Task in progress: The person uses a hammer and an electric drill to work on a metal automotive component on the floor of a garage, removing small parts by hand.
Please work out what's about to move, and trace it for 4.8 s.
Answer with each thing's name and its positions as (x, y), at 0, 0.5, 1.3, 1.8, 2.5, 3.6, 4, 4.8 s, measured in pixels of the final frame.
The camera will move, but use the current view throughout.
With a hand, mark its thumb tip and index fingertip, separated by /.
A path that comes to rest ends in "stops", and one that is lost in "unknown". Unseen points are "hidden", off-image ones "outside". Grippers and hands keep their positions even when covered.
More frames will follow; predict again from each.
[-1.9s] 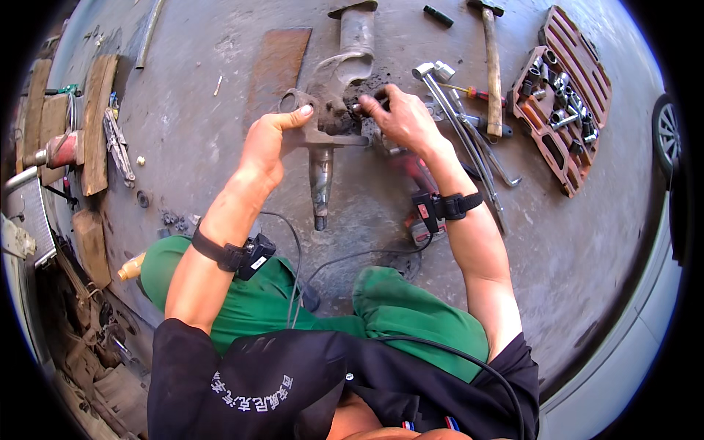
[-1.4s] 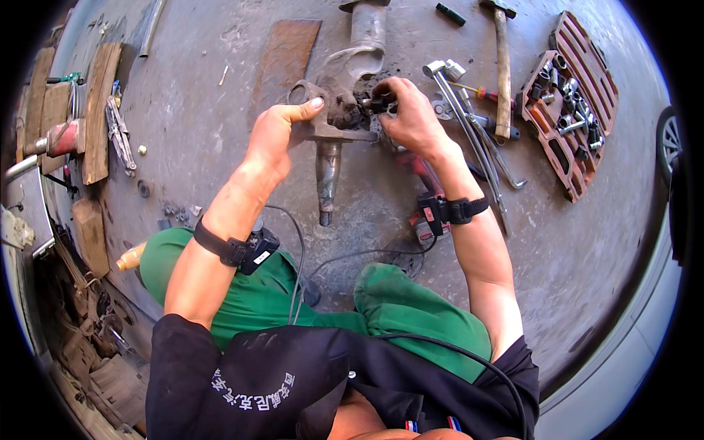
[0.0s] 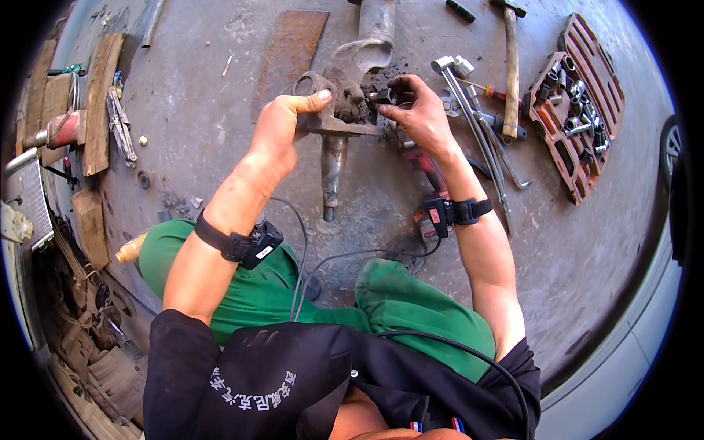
small dark nut: (389, 97) (386, 96) (388, 98) (388, 98) (416, 87) (388, 95) stops
right hand: (385, 108)/(394, 85) (384, 107)/(396, 87) (384, 107)/(393, 89) (384, 106)/(394, 87) (411, 98)/(408, 75) (392, 103)/(392, 80) (387, 96)/(395, 82) (384, 91)/(403, 96)

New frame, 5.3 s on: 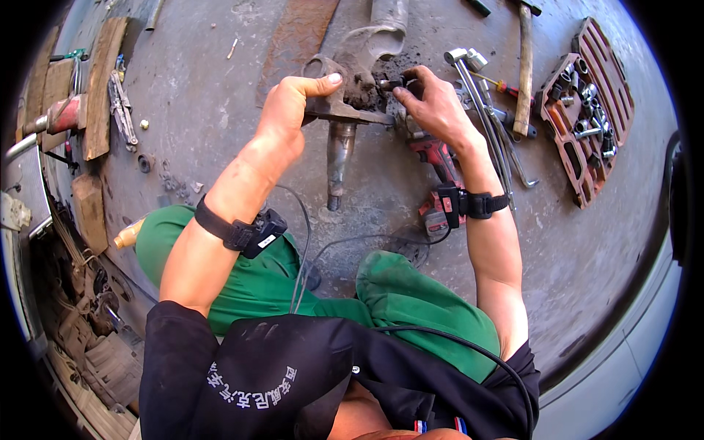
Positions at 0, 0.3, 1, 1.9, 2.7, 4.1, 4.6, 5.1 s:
right hand: (396, 86)/(411, 80) (394, 82)/(414, 88) (396, 87)/(410, 85) (393, 75)/(410, 99) (404, 67)/(420, 97) (398, 67)/(412, 88) (393, 68)/(414, 92) (395, 71)/(411, 78)

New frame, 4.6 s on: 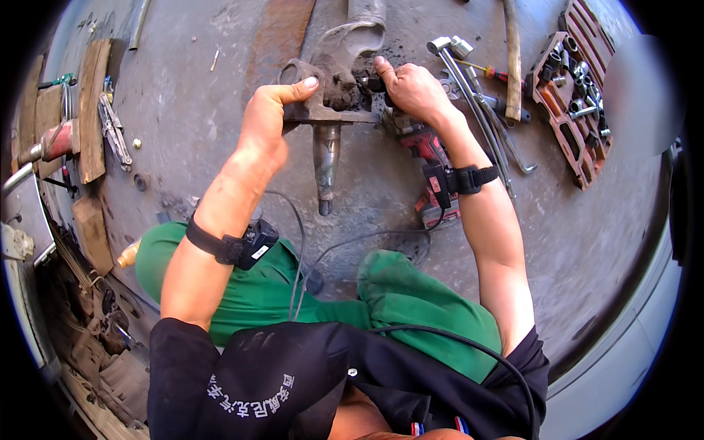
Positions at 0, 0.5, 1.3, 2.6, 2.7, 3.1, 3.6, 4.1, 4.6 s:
right hand: (374, 64)/(399, 86) (376, 67)/(395, 72) (371, 64)/(393, 78) (367, 66)/(391, 83) stops

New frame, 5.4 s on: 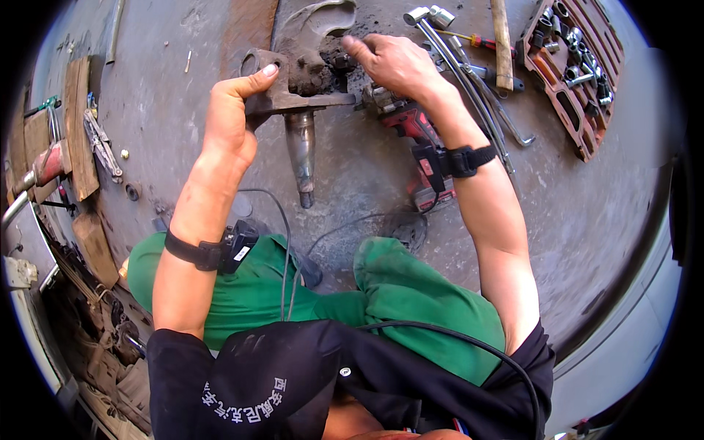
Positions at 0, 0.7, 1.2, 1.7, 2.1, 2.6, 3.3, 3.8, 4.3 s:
metal axle with steering knuckle: (298, 75) (298, 75) (299, 74) (300, 73) (299, 72) (309, 64) (293, 68) stops
wooden-handled hammer: (500, 29) (500, 29) (500, 29) (500, 18) (490, 28) (474, 129) (523, 158) (398, 176) (441, 187)
left hand: (268, 68)/(277, 70) (271, 68)/(279, 69) (269, 69)/(277, 70) (272, 67)/(278, 73) (278, 72)/(284, 73) (286, 62)/(285, 62) (270, 62)/(271, 65) stops
right hand: (347, 44)/(369, 54) (336, 51)/(361, 68) (347, 67)/(370, 57) (482, 22)/(510, 19) (474, 50)/(480, 66) (430, 149)/(440, 151) (486, 143)/(488, 150) (376, 186)/(386, 177) (404, 168)/(413, 165)

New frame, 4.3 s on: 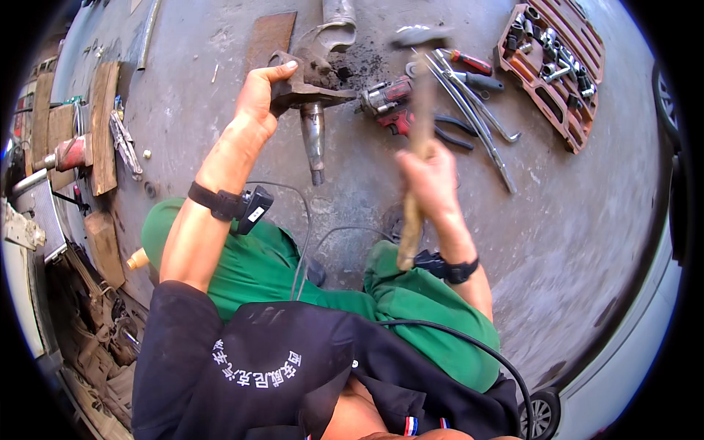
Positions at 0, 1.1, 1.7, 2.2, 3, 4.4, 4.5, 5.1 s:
metal axle with steering knuckle: (312, 71) (316, 70) (307, 73) (312, 68) (295, 70) (298, 72) (293, 74) (291, 75)
wooden-handled hammer: (421, 132) (426, 127) (395, 147) (605, 166) (365, 137) (365, 145) (356, 148) (392, 155)
left hand: (293, 63)/(296, 66) (297, 62)/(301, 68) (290, 59)/(295, 63) (292, 61)/(295, 64) (280, 66)/(285, 69) (268, 72)/(272, 73) stops
right hand: (401, 152)/(409, 152) (408, 150)/(415, 149) (386, 170)/(395, 166) (601, 152)/(595, 149) (366, 161)/(374, 158) (371, 166)/(379, 163) (359, 170)/(368, 167) (391, 145)/(392, 152)

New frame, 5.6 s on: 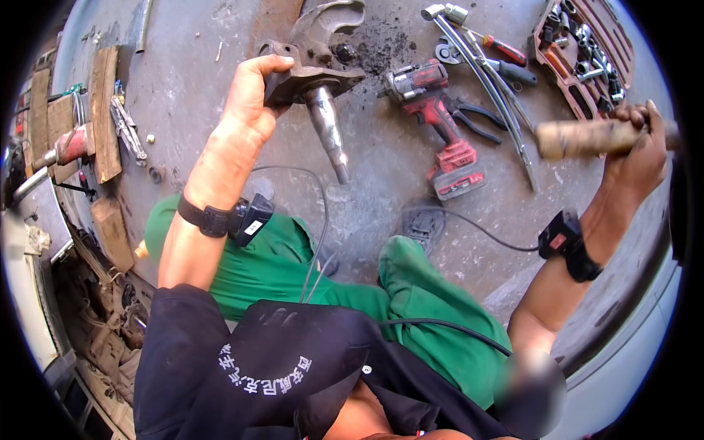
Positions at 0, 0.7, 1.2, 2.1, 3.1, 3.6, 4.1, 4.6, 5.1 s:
metal axle with steering knuckle: (311, 55) (311, 54) (301, 61) (296, 63) (297, 66) (296, 64) (296, 65) (291, 64) (322, 53)
small dark nut: (343, 52) (343, 52) (343, 52) (318, 35) (319, 31) (316, 29) (318, 36) (309, 44) hidden
wooden-handled hammer: (644, 136) (638, 123) (488, 103) (541, 103) stops
left hand: (284, 58)/(285, 59) (283, 56)/(284, 57) (269, 67)/(275, 69) (273, 74)/(277, 71) (271, 76)/(277, 75) (273, 73)/(279, 71) (273, 74)/(279, 75) (279, 70)/(286, 71) (301, 65)/(269, 83)
right hand: (637, 98)/(633, 102) (629, 92)/(619, 94) (465, 102)/(470, 110) (327, 63)/(330, 51) (326, 63)/(332, 49) (327, 60)/(327, 48) (340, 65)/(337, 50) (332, 56)/(347, 51) (352, 41)/(367, 49)

